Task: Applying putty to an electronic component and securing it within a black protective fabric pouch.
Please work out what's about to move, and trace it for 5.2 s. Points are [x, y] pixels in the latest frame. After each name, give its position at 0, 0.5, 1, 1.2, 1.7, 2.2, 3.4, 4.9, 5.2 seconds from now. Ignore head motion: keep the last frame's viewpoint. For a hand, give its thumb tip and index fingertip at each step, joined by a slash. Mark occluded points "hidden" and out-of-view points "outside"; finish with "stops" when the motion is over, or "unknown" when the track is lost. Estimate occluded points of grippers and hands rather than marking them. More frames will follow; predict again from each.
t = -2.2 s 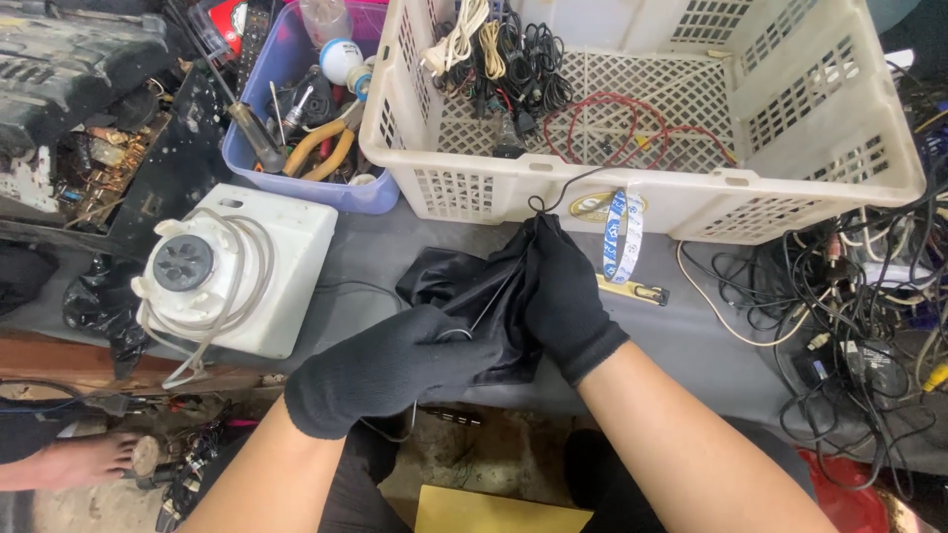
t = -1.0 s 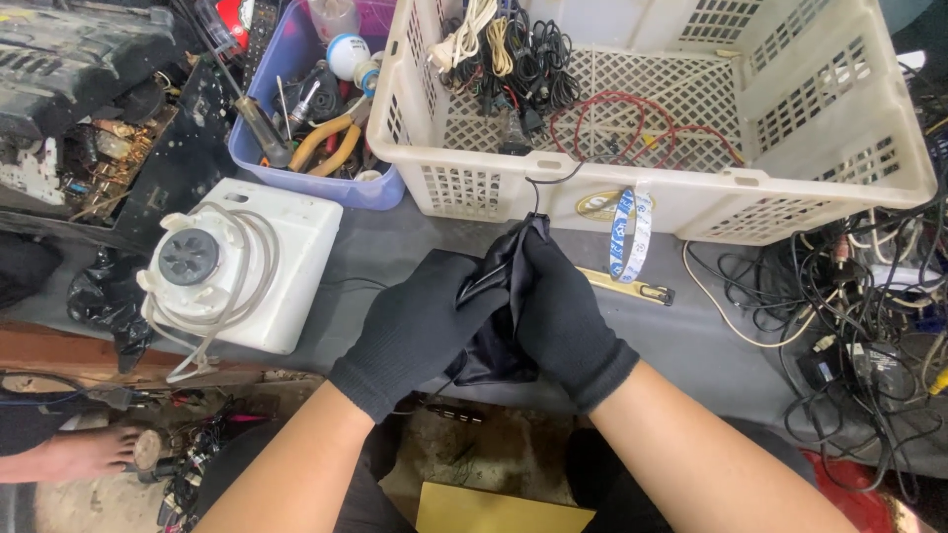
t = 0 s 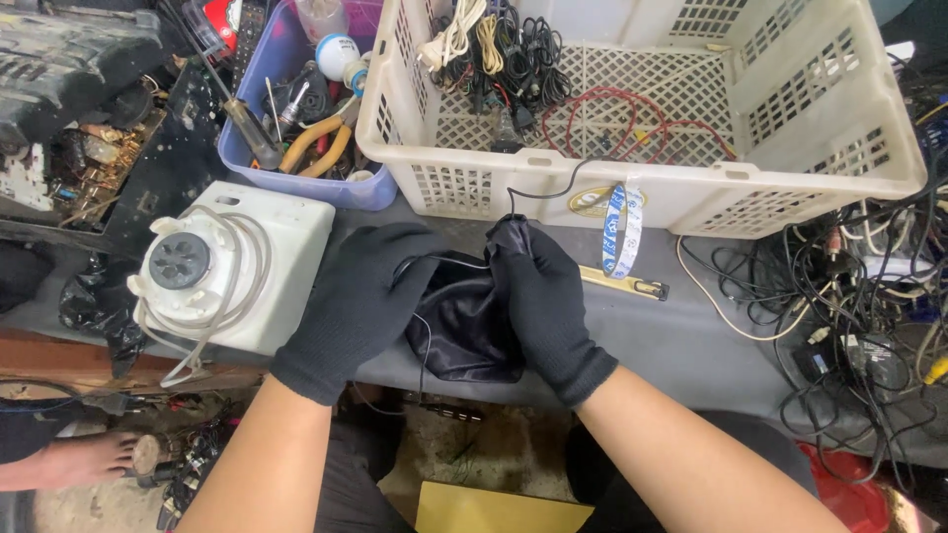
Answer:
black fabric cloth: [471, 314] [491, 295] [478, 301] [480, 302] [475, 306] [476, 305] [493, 297] [474, 293] [460, 291]
thin black cable with metal plug: [459, 264] [487, 291] [475, 279] [478, 272] [512, 326] [453, 266] [465, 295] [444, 278] [427, 245]
left hand: [454, 248]/[445, 250] [513, 295]/[456, 338] [483, 337]/[421, 388] [474, 337]/[410, 391] [457, 398]/[422, 457] [302, 223]/[325, 263] [435, 215]/[449, 259] [354, 198]/[383, 248] [407, 206]/[439, 208]
right hand: [503, 233]/[495, 235] [497, 232]/[494, 242] [527, 215]/[526, 246] [525, 221]/[533, 250] [534, 219]/[537, 239] [519, 256]/[534, 214] [513, 235]/[509, 227] [506, 216]/[459, 238] [478, 255]/[444, 227]

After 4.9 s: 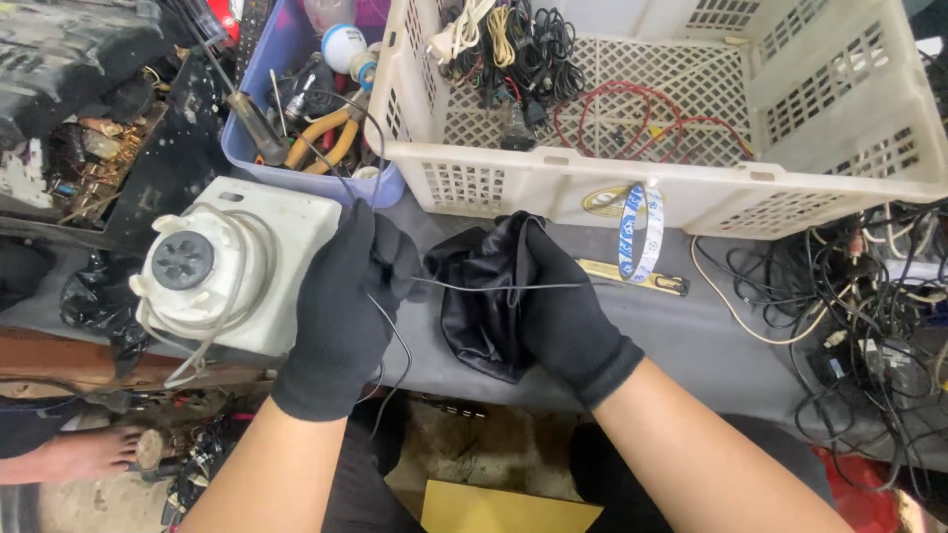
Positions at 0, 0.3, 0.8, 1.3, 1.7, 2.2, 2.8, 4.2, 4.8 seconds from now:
black fabric cloth: [483, 301] [468, 299] [481, 303] [487, 299] [494, 299] [480, 299] [476, 308] [463, 303] [501, 293]
thin black cable with metal plug: [452, 286] [435, 251] [460, 231] [427, 261] [339, 272] [334, 261] [397, 289] [437, 247] [471, 297]
left hand: [359, 203]/[389, 255] [415, 212]/[448, 213] [458, 232]/[465, 279] [380, 217]/[392, 255] [196, 195]/[247, 257] [229, 183]/[277, 239] [384, 197]/[421, 208] [416, 184]/[436, 150] [445, 382]/[445, 342]
right hand: [516, 220]/[468, 243] [488, 262]/[452, 232] [514, 215]/[477, 221] [566, 216]/[542, 224] [579, 236]/[564, 246] [535, 240]/[529, 218] [494, 260]/[481, 223] [486, 254]/[468, 264] [509, 229]/[488, 230]

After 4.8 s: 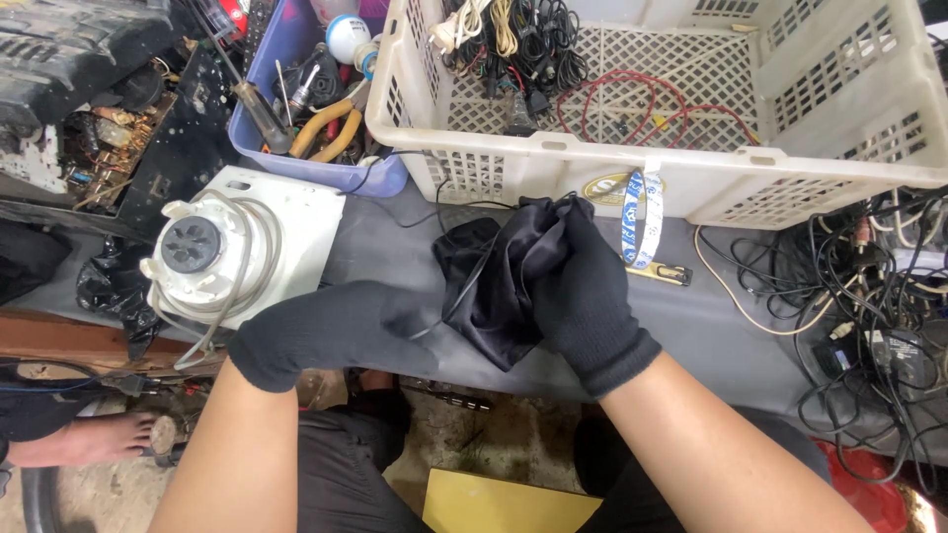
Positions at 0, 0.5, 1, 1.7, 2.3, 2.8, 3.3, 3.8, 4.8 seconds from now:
black fabric cloth: [501, 278] [468, 291] [476, 278] [498, 289] [470, 310] [471, 314] [471, 320] [475, 321] [479, 318]
thin black cable with metal plug: [471, 281] [431, 209] [428, 206] [449, 219] [443, 203] [439, 212] [444, 219] stops
left hand: [444, 363]/[446, 326] [337, 174]/[373, 184] [305, 150]/[349, 121] [465, 316]/[473, 309] [404, 204]/[419, 205] [477, 225]/[479, 222] [472, 230]/[469, 270] [477, 234]/[480, 251] [479, 215]/[469, 256]
right hand: [508, 214]/[488, 217] [461, 251]/[439, 270] [439, 299]/[435, 336] [514, 221]/[498, 212] [495, 241]/[486, 240] [488, 239]/[481, 233] [493, 259]/[490, 233] [475, 249]/[471, 246] [482, 241]/[484, 232]

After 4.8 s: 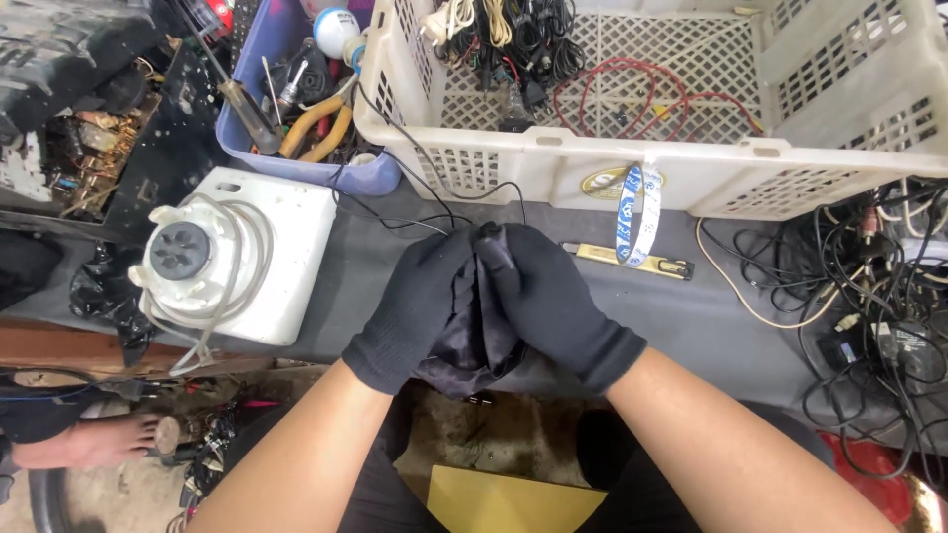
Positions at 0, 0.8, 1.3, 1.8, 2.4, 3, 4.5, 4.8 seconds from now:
black fabric cloth: [477, 318] [483, 304] [483, 298] [481, 307] [493, 313] [486, 307] [473, 308] [471, 309]
thin black cable with metal plug: [441, 215] [434, 211] [423, 211] [420, 214] [434, 226] [426, 209] [408, 190] [407, 190]
left hand: [474, 213]/[465, 256] [473, 213]/[473, 245] [451, 211]/[459, 252] [453, 213]/[460, 269] [488, 237]/[494, 269] [449, 213]/[468, 245] [424, 182]/[432, 209] [434, 202]/[424, 202]
right hand: [479, 239]/[481, 230] [495, 179]/[474, 203] [500, 196]/[488, 202] [492, 231]/[486, 220] [513, 220]/[512, 222] [512, 220]/[510, 219] [487, 248]/[485, 255] [499, 252]/[516, 228]

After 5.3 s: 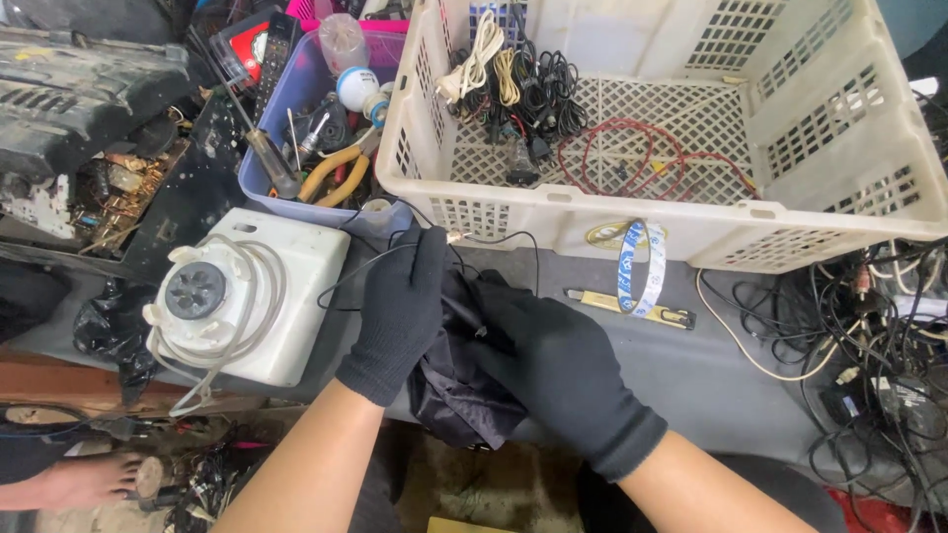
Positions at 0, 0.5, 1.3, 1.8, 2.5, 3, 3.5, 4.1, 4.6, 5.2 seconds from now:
thin black cable with metal plug: [422, 240] [414, 238] [425, 244] [429, 245] [425, 252] [431, 253] stops
left hand: [433, 237]/[445, 255] [425, 233]/[438, 250] [436, 238]/[449, 255] [445, 235]/[447, 272] [442, 249]/[442, 275] [444, 250]/[446, 275] [446, 252]/[445, 277] stops
right hand: [468, 348]/[470, 289] [504, 339]/[510, 351] [503, 437]/[493, 445] [498, 475]/[509, 469] [493, 474]/[492, 475] [494, 481]/[506, 491] [514, 459]/[478, 485] [508, 469]/[454, 469] [496, 460]/[455, 465] [485, 469]/[445, 478]

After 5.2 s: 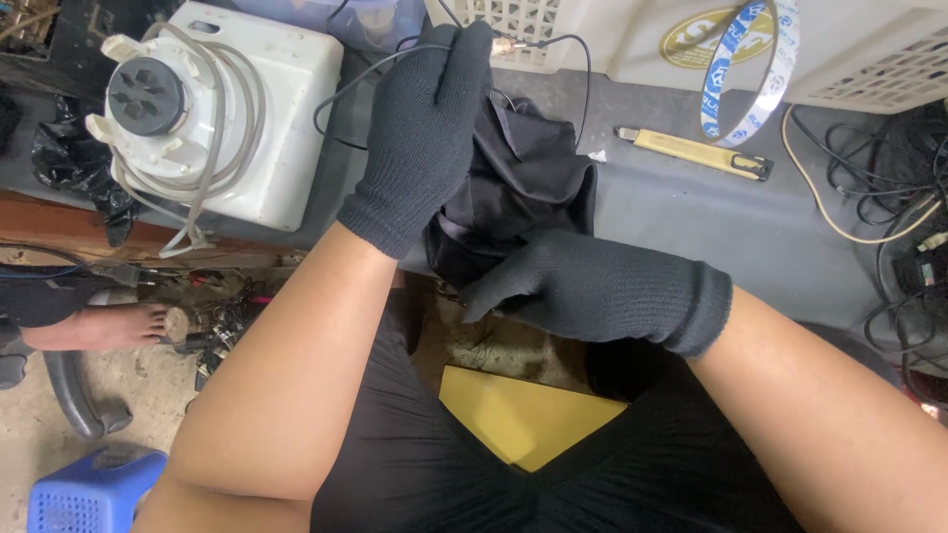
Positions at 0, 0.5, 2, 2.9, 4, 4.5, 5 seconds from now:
black fabric cloth: [514, 192] [514, 192] [514, 192] [514, 192] [499, 206] stops
thin black cable with metal plug: [453, 47] [456, 48] [457, 48] [459, 50] [438, 110] [433, 102] [441, 73]
left hand: [475, 37]/[477, 89] [476, 37]/[480, 89] [478, 40]/[480, 94] [484, 38]/[486, 90] [489, 152]/[429, 158] [449, 140]/[438, 140] [479, 168]/[460, 218]
right hand: [508, 320]/[465, 327] [500, 331]/[464, 323] [512, 365]/[514, 359] [525, 386]/[516, 381] [476, 259]/[448, 229] [487, 243]/[471, 223] [491, 227]/[479, 196]

